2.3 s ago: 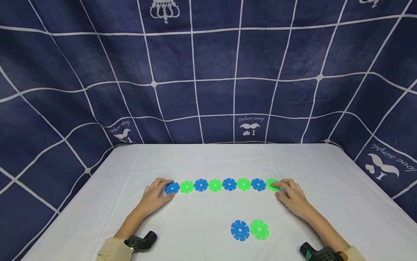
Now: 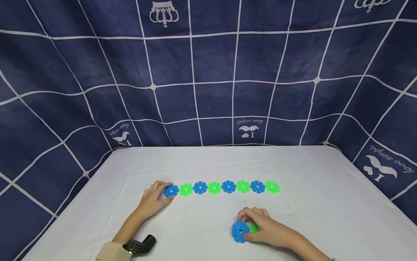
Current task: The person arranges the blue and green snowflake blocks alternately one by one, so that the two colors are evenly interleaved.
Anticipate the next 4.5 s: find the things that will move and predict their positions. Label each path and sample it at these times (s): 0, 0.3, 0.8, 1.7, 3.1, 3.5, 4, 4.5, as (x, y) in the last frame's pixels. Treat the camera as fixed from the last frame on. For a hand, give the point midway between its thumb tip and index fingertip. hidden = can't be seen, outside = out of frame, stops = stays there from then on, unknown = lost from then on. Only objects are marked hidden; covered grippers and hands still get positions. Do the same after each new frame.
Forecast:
blue snowflake block: (240, 232) (242, 229) (255, 205) (288, 183) (287, 186) stops
right hand: (238, 234) (239, 228) (256, 207) (290, 184) (286, 191) (269, 200) (259, 238) (258, 236)

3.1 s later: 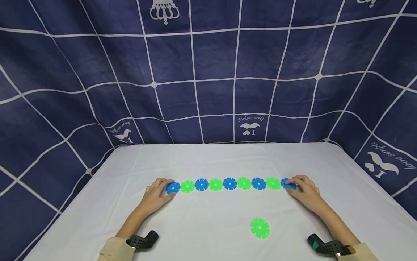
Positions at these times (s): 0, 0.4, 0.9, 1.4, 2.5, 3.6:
green snowflake block: (260, 228) (260, 228) (260, 228) (260, 228) (288, 183) (303, 183)
right hand: (287, 188) (270, 197) (260, 234) (259, 233) (287, 181) (306, 183)

